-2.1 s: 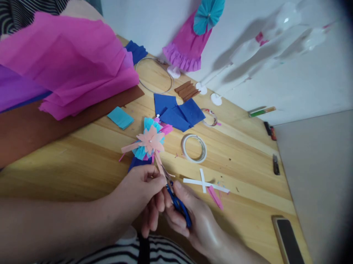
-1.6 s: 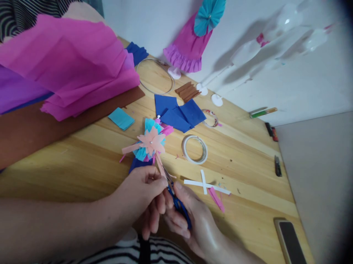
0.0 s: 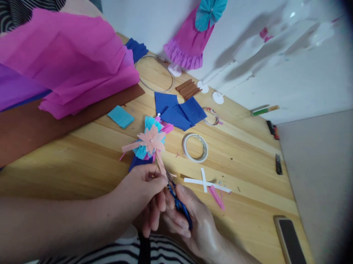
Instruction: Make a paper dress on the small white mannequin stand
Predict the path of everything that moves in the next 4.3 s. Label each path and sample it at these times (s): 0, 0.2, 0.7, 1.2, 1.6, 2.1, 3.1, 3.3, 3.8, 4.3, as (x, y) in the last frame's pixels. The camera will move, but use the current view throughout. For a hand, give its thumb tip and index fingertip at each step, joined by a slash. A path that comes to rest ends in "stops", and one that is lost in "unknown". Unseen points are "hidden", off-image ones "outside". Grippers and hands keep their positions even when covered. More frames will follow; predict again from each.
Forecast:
blue thread snips: (179, 203) (180, 205) (186, 199) (177, 203) (179, 204) (180, 204) (178, 205) (180, 204) (180, 201) (181, 200)
left hand: (167, 177)/(168, 192) (170, 175)/(168, 188) (168, 175)/(167, 185) (171, 178)/(167, 193) (167, 176)/(168, 190) (173, 176)/(167, 189) stops
right hand: (178, 182)/(171, 208) (180, 195)/(173, 216) (190, 189)/(174, 198) (176, 192)/(167, 202) (174, 180)/(170, 200) (177, 181)/(173, 208) (174, 182)/(172, 208) (175, 180)/(172, 207) (175, 178)/(176, 205) (178, 180)/(176, 205)

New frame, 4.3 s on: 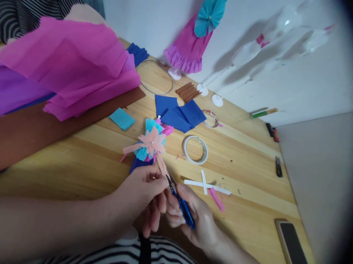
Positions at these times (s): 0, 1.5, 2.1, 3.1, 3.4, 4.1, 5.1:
blue thread snips: (181, 202) (184, 206) (182, 207) (187, 199) (183, 170) (182, 157) (190, 176)
right hand: (179, 181)/(177, 206) (181, 185)/(178, 212) (180, 185)/(180, 212) (186, 188)/(184, 207) (166, 175)/(171, 180) (168, 160)/(170, 169) (178, 180)/(183, 188)

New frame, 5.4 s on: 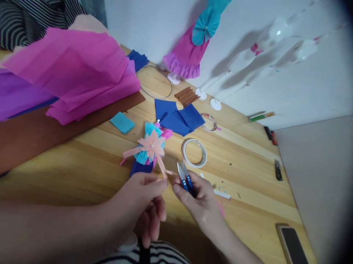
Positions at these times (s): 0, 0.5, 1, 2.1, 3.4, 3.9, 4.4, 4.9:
blue thread snips: (186, 180) (187, 163) (183, 166) (174, 162) (169, 157) (171, 161) (171, 162) (175, 166)
left hand: (170, 181)/(164, 210) (173, 232)/(156, 243) (166, 176)/(173, 167) (162, 171)/(170, 168) (161, 173)/(169, 168) stops
right hand: (173, 182)/(177, 190) (175, 164)/(179, 173) (169, 170)/(171, 174) (173, 156)/(185, 175) (166, 155)/(164, 168) (166, 154)/(170, 167) (166, 155)/(168, 166) (171, 156)/(172, 171)

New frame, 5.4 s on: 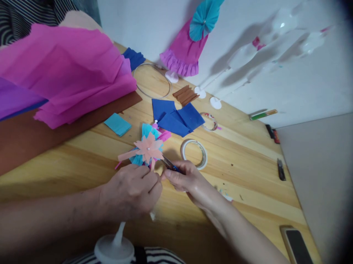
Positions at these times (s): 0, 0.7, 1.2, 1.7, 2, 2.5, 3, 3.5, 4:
blue thread snips: (171, 166) (173, 166) (180, 176) (224, 182) (235, 184) (181, 215) (137, 218) (140, 204) (152, 193)
small white mannequin stand in teal and navy paper dress with peach flower: (145, 157) (145, 157) (145, 157) (145, 157) (145, 157) (140, 166) (141, 164) (135, 163) (166, 145)
fringed peach paper strip: (163, 176) (164, 178) (170, 180) (201, 183) (214, 184) stops
left hand: (157, 182)/(157, 181) (154, 190)/(153, 192) (163, 211)/(173, 199) (157, 166)/(172, 149) (136, 129)/(146, 118) (130, 155)/(110, 168) (135, 156)/(119, 164) (131, 156)/(108, 160) (113, 140)/(120, 152)
right hand: (162, 172)/(167, 181) (162, 171)/(165, 181) (167, 183)/(169, 190) (211, 178)/(217, 191) (225, 184)/(221, 183) (177, 208)/(164, 205) (128, 229)/(134, 236) (130, 208)/(138, 219) (151, 191)/(149, 196)

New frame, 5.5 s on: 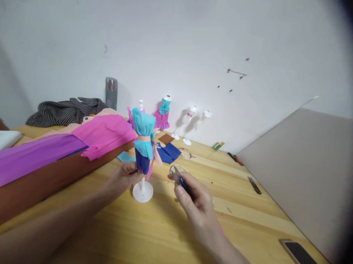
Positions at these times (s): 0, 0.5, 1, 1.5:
blue thread snips: (181, 182) (216, 186) (202, 186) (198, 190)
small white mannequin stand in teal and navy paper dress with peach flower: (143, 150) (167, 178) (168, 192) hidden
left hand: (147, 174)/(142, 179) (150, 193)/(154, 207) (152, 203)/(152, 215) unknown
right hand: (175, 185)/(169, 185) (209, 188)/(204, 183) (197, 190)/(193, 188) (193, 195)/(188, 193)

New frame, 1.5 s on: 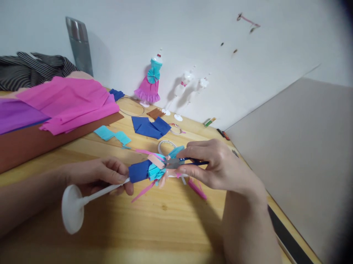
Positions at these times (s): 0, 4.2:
blue thread snips: (185, 162) (174, 171)
right hand: (177, 168)/(172, 166) (172, 170)/(177, 174)

